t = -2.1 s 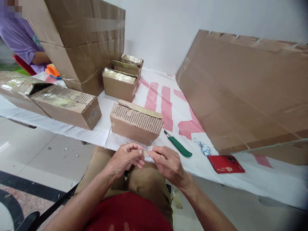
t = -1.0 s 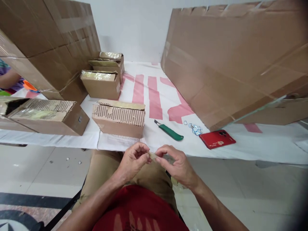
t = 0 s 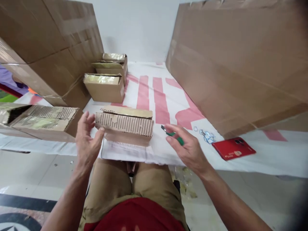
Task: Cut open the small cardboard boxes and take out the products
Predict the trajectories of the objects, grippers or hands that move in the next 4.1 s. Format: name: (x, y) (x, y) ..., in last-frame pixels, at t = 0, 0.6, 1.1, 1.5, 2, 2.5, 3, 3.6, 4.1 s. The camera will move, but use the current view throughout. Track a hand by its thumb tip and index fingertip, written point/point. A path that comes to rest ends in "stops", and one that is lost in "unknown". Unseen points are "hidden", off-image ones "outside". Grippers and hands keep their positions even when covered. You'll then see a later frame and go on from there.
small cardboard box with ribbed torn flap: (125, 126) (128, 128) (130, 129) (134, 133) (137, 131) stops
white plastic product packet: hidden (119, 127) (119, 127) (121, 113) (105, 123) hidden (83, 72) (96, 92) (94, 89)
left hand: (103, 127)/(88, 111) (100, 138)/(103, 135) (101, 144)/(104, 139) (98, 140)/(99, 130) (90, 131)/(86, 109) unknown
right hand: (167, 137)/(164, 127) (127, 127)/(120, 128) (130, 123)/(133, 131) (135, 99)/(137, 108) (121, 75)/(123, 83) unknown

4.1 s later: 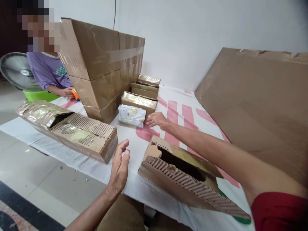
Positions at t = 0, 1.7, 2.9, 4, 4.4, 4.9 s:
small cardboard box with ribbed torn flap: (185, 181) (130, 122) (135, 106) stops
small taped cardboard box with ribbed top: (87, 137) (87, 137) (87, 137) (112, 145) (153, 162) (160, 162)
green utility knife: (233, 210) (233, 210) (233, 210) (233, 210) (233, 210) (221, 183)
left hand: (126, 149)/(127, 141) (140, 140)/(125, 130) (146, 123)/(138, 112) (84, 140)/(78, 133) (132, 171)/(123, 152) (137, 157)/(139, 144)

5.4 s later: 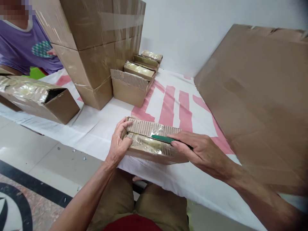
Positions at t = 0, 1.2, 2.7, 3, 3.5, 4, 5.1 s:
small taped cardboard box with ribbed top: (155, 141) (157, 143) (158, 144) (160, 145) (162, 148) (158, 149) (157, 148)
green utility knife: (166, 140) (192, 143) (183, 145) (229, 156) (207, 174) stops
left hand: (129, 140)/(132, 124) (141, 140)/(144, 129) (141, 140)/(146, 129) (148, 142)/(150, 135) (150, 149)/(155, 138) (141, 163)/(149, 165) (134, 166)/(143, 166)
right hand: (174, 141)/(162, 139) (202, 145)/(186, 142) (195, 143)/(195, 156) (236, 158)/(221, 159) (203, 154)/(194, 146) (175, 147)/(167, 134) (179, 123)/(173, 122)

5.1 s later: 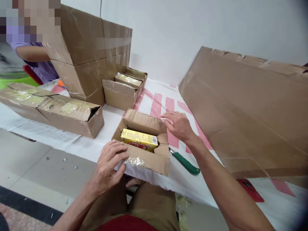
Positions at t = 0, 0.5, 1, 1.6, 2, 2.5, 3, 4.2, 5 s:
small taped cardboard box with ribbed top: (142, 142) (141, 144) (143, 144) (166, 130) (182, 157) (182, 157) (182, 157) (182, 157) (156, 131)
yellow snack box: (140, 140) (138, 139) (168, 121) (235, 105) (196, 125) (184, 50) (122, 68) (116, 104) (116, 104)
left hand: (122, 158)/(129, 156) (116, 156)/(121, 148) (120, 148)/(111, 134) (149, 131)/(142, 120) (150, 131)/(144, 110) (122, 83)/(104, 68) (102, 81)/(87, 74) (129, 123)/(125, 114) (129, 131)/(126, 126)
right hand: (160, 121)/(156, 121) (147, 145)/(142, 134) (182, 123)/(183, 112) (261, 118)/(267, 101) (227, 127)/(221, 101) (219, 91)/(213, 65) (139, 89)/(147, 72) (151, 143)/(148, 132) (164, 150)/(173, 127)

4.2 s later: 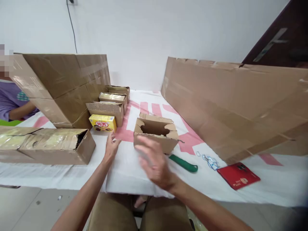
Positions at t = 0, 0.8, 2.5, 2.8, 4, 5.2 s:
small taped cardboard box with ribbed top: (156, 133) (140, 141) (114, 108) (102, 117) (101, 120) (105, 116)
left hand: (119, 138)/(114, 130) (120, 147)/(116, 143) (104, 139)/(102, 137) (111, 138)/(103, 131) (108, 130)/(97, 119) (123, 162)/(129, 151)
right hand: (140, 155)/(134, 145) (157, 156)/(160, 132) (125, 123)/(135, 107) (116, 125)/(121, 112) (110, 108)/(105, 110) (116, 122)/(110, 118)

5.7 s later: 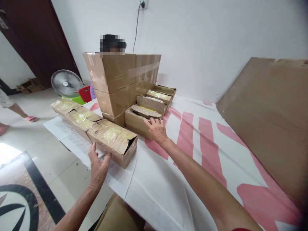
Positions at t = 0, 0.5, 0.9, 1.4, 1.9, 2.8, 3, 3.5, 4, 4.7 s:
small cardboard box with ribbed torn flap: (151, 105) (153, 102) (156, 99) (160, 94) stops
small taped cardboard box with ribbed top: (143, 121) (146, 116) (150, 113) (155, 108) stops
small cardboard box with yellowish tape: (113, 141) (121, 137) (120, 139) (118, 141) (121, 138) (168, 180) (169, 179) (172, 178) (174, 181) (173, 182)
small cardboard box with shiny taped flap: (159, 97) (161, 94) (162, 92) (165, 89) stops
green utility knife: hidden hidden hidden hidden (206, 193) (226, 220) (257, 222) (190, 183) (207, 195) outside
left hand: (109, 152)/(95, 141) (123, 156)/(111, 145) (114, 151)/(103, 141) (113, 146)/(101, 138) (112, 144)/(103, 139) (152, 170)/(148, 152) (155, 163)/(154, 153) (151, 164)/(154, 154) (152, 167)/(158, 157) (149, 175)/(147, 167)
right hand: (150, 127)/(144, 119) (153, 121)/(148, 115) (158, 116)/(153, 111) (162, 108)/(158, 103) (147, 125)/(145, 120) (231, 229)/(226, 217) outside/(245, 213) (195, 185)/(196, 189) (220, 202)/(224, 211) (244, 230)/(234, 220)

